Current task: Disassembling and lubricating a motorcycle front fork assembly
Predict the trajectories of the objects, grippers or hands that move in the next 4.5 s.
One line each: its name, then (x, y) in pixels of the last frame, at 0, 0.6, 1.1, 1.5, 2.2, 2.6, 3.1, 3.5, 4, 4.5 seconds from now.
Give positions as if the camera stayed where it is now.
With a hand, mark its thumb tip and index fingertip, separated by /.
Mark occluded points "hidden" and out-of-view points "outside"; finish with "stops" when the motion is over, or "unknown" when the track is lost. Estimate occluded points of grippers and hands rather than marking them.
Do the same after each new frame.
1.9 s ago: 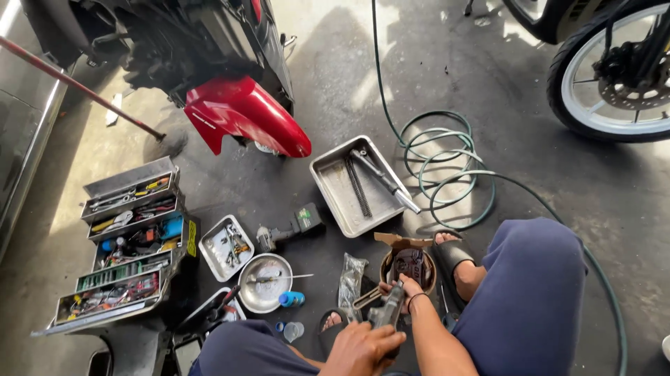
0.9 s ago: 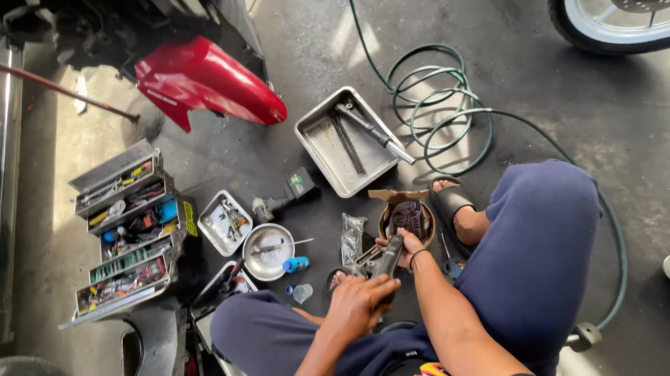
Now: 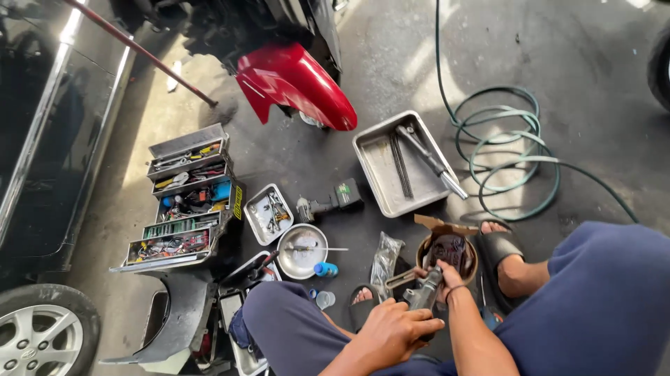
left hand: (426, 341)/(440, 323) (425, 342)/(437, 324) (428, 338)/(443, 323) (440, 346)/(444, 335) (437, 346)/(442, 343) (430, 337)/(441, 335) (424, 337)/(438, 330) (429, 337)/(440, 332) (427, 333)/(435, 327) (432, 336)/(432, 336)

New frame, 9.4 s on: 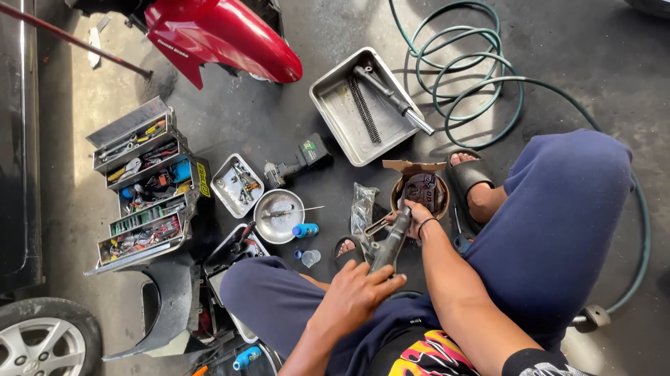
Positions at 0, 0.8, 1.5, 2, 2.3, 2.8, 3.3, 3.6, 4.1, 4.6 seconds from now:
grey metal fork leg: (390, 244) (397, 249) (396, 244) (396, 239) (397, 239) (399, 241) (400, 236) (404, 247) (399, 232) (405, 243)
left hand: (379, 286)/(403, 274) (391, 289)/(414, 279) (397, 290)/(413, 275) (405, 283)/(414, 267) (406, 289)/(418, 274) (399, 285)/(415, 276) (399, 279)/(413, 264) (408, 292)/(421, 282) (398, 283)/(411, 265) (402, 297)/(419, 287)

